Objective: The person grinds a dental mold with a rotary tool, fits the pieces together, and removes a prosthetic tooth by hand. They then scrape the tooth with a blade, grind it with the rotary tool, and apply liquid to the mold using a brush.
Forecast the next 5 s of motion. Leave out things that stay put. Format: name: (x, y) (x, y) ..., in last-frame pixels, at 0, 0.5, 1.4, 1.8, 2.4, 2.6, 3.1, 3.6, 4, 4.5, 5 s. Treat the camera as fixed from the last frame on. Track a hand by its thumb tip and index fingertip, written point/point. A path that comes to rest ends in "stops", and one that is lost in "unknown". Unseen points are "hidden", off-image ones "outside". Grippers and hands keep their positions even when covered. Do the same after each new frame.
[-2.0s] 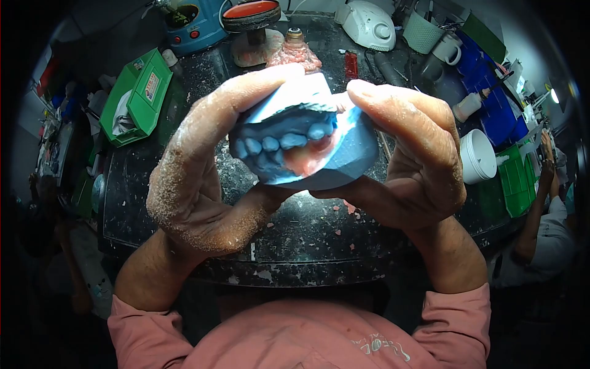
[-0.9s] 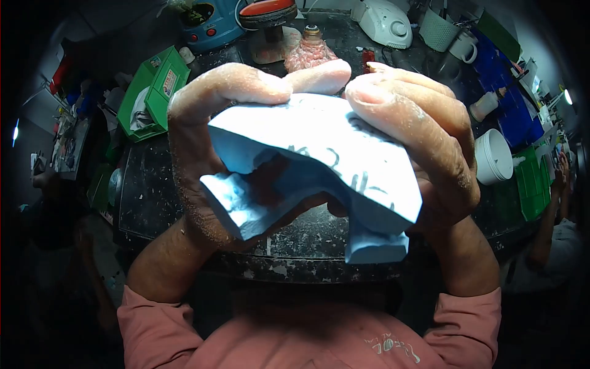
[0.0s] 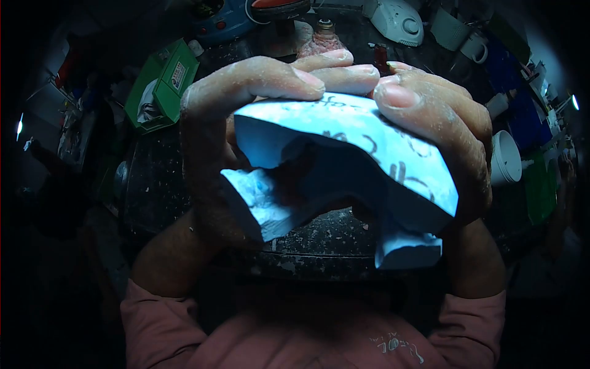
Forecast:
blue upper dental cast: (341, 146) (341, 150) (316, 80) (310, 83) (311, 89) (313, 77) (243, 163) (247, 169) (250, 157) (249, 156) (245, 125)
blue lower dental cast with pink wax and prosthetic tooth: (309, 201) (311, 205) (331, 114) (323, 118) (318, 118) (320, 102) (261, 170) (267, 172) (268, 169) (267, 168) (269, 127)
small dark blue articulating paper: hidden hidden hidden hidden hidden (319, 138) (295, 123) (289, 140) (278, 142) (271, 143) (263, 105)
left hand: (373, 191)/(315, 37) (362, 186)/(305, 46) (294, 135)/(298, 58) (302, 136)/(298, 52) (300, 132)/(313, 65) (296, 110)/(308, 45) (237, 184)/(246, 156) (252, 193)/(252, 158) (251, 176)/(246, 136) (250, 175)/(250, 135) (262, 153)/(243, 110)
right hand: (361, 175)/(388, 97) (357, 185)/(387, 108) (360, 137)/(376, 66) (356, 131)/(382, 54) (352, 128)/(370, 54) (382, 99)/(394, 42) (317, 126)/(316, 113) (305, 141)/(306, 147) (297, 146)/(298, 152) (285, 146)/(286, 154) (296, 141)/(296, 112)

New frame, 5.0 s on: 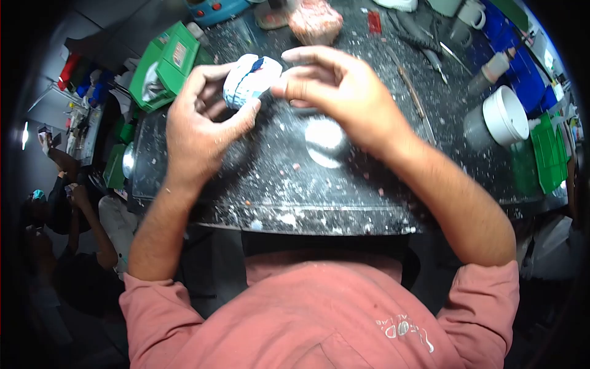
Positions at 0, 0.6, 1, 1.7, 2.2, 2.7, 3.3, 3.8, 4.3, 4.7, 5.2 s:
blue upper dental cast: (239, 79) (236, 73) (242, 76) (246, 71) (244, 73) (261, 100) (268, 102) hidden hidden hidden hidden
blue lower dental cast with pink wax and prosthetic tooth: (263, 81) (270, 70) (272, 70) (275, 66) (275, 67) (314, 35) (314, 37) (280, 46) (274, 47) (291, 63) (266, 105)
small dark blue articulating paper: (257, 65) (258, 60) (265, 61) (268, 57) (264, 57) (323, 28) (319, 104) stops
gray rotary handpiece: (428, 52) (428, 52) (428, 52) (428, 52) (428, 52) (428, 52) (428, 52) (431, 49) (431, 8) (447, 81) (375, 107)
left hand: (256, 104)/(238, 69) (233, 116)/(202, 56) (242, 117)/(224, 59) (241, 105)/(228, 59) (242, 105)/(230, 57) (255, 119)/(258, 81) (278, 38)/(293, 30) (247, 44)/(274, 37) (234, 46)/(264, 36) (253, 54)/(270, 33) (252, 60)/(290, 66)
right hand: (286, 86)/(288, 66) (276, 115)/(280, 24) (279, 107)/(283, 32) (279, 99)/(283, 34) (283, 97)/(279, 33) (343, 54)/outside (341, 47)/outside (412, 54)/(444, 68) outside/(409, 2) (368, 35)/(366, 12) (345, 140)/(336, 92)

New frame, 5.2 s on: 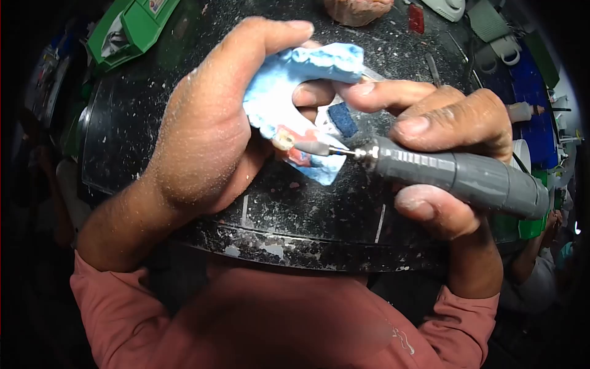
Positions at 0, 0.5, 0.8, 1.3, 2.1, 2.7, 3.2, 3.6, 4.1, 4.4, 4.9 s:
blue lower dental cast with pink wax and prosthetic tooth: (275, 97) (293, 138) (293, 139) (290, 140) (292, 138) (288, 138) (291, 136) (285, 140) (288, 138) (277, 145) (288, 135)
gray rotary handpiece: (456, 175) (433, 221) (436, 219) (421, 219) (418, 220) (420, 220) (423, 222) (424, 222) (427, 224) (422, 225) (419, 225)
left hand: (272, 16)/(329, 44) (305, 101)/(322, 68) (298, 102)/(319, 58) (299, 112)/(324, 78) (307, 133)/(315, 86) (309, 130)/(322, 81) (316, 147)/(320, 91) (320, 157)/(332, 85) (322, 159)/(336, 92) (328, 184)/(353, 89) (305, 144)/(316, 81)
right hand: (414, 222)/(419, 135) (397, 273)/(390, 200) (406, 270)/(391, 207) (355, 235)/(367, 191) (364, 256)/(377, 190) (356, 242)/(362, 207) unknown

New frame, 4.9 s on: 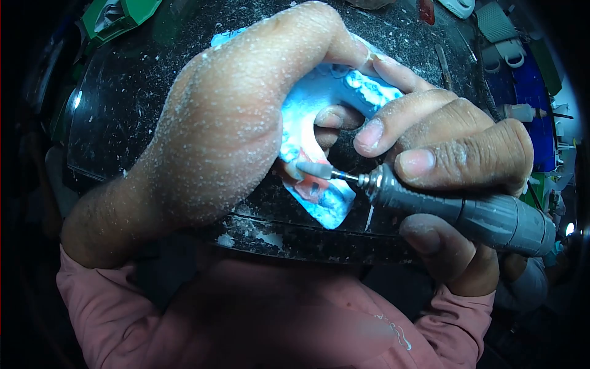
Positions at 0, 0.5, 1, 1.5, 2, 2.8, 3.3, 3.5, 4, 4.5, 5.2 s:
blue lower dental cast with pink wax and prosthetic tooth: (304, 106) (386, 8) (361, 46) (417, 31) (387, 36) (385, 41) (386, 40) (394, 37) (401, 33) (390, 38) (414, 30)
gray rotary handpiece: (461, 212) (557, 189) (540, 217) (545, 214) (563, 211) (552, 211) (557, 210) (552, 212) (561, 209) (552, 210) (560, 217)
right hand: (397, 255)/(424, 161) (522, 201)/(555, 100) (478, 221)/(519, 174) (486, 211)/(522, 146) (538, 212)/(561, 137) (515, 188)/(548, 129) (509, 205)/(553, 132) (482, 195)/(556, 135) (520, 197)/(556, 129) (489, 194)/(551, 136) (520, 209)/(561, 137)

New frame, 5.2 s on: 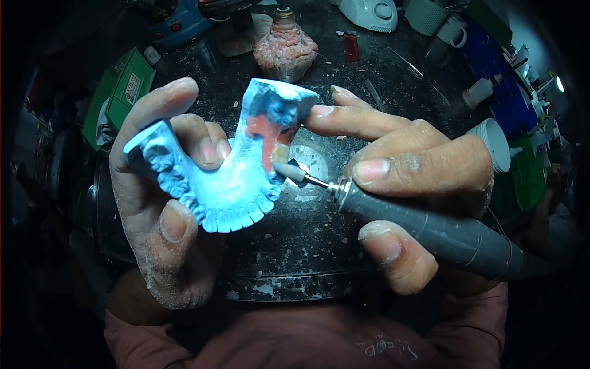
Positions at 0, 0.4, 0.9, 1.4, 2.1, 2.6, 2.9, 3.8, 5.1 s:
blue lower dental cast with pink wax and prosthetic tooth: (229, 184) (229, 184) (230, 185) (229, 182) (226, 180) (226, 182) (226, 181) (209, 132) (316, 138)
gray rotary handpiece: (430, 231) (430, 228) (433, 224) (439, 224) (440, 223) (440, 222) (443, 226) (400, 76) (381, 74)
left hand: (181, 230)/(172, 83) (182, 235)/(170, 82) (186, 226)/(168, 82) (172, 219)/(177, 82) (173, 204)/(184, 83) (173, 205)/(186, 83) (171, 201)/(182, 81) (141, 145)/(193, 83) (225, 198)/(230, 131)
right hand: (366, 241)/(390, 161) (364, 236)/(382, 160) (354, 235)/(375, 158) (338, 239)/(356, 155) (384, 244)/(402, 152) (385, 230)/(401, 152) (351, 248)/(370, 160) (393, 94)/(411, 115) (333, 137)/(328, 108)

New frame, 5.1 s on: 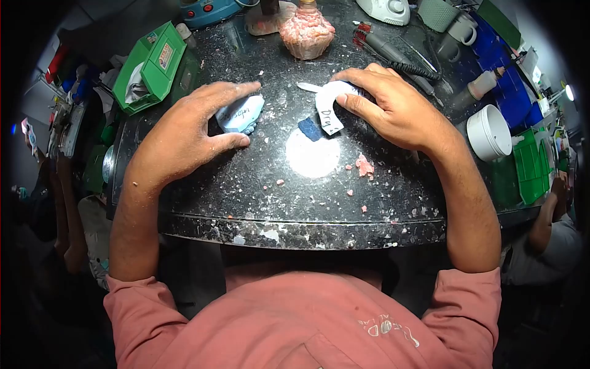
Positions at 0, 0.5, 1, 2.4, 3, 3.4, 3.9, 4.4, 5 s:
blue upper dental cast: (240, 114) (239, 56) (249, 73) (269, 70) (300, 82) (297, 90) (296, 100) (298, 95) (297, 88)
blue lower dental cast with pink wax and prosthetic tooth: (330, 101) (319, 109) (336, 44) (299, 75) (298, 53) (312, 127) (315, 138) (315, 134) (312, 123)
left hand: (245, 143)/(257, 87) (226, 23)/(283, 46) (224, 54)/(276, 60) (284, 107)/(270, 24) (288, 111)/(273, 45) (288, 170)/(276, 56) (291, 161)/(282, 62) (295, 160)/(281, 61) (288, 151)/(273, 56)
right hand: (344, 100)/(342, 78) (314, 129)/(327, 83) (392, 37)/(331, 35) (309, 152)/(313, 45) (317, 127)/(340, 19) (324, 173)/(333, 56) (312, 181)/(337, 62) (316, 176)/(335, 59) (323, 170)/(330, 56)

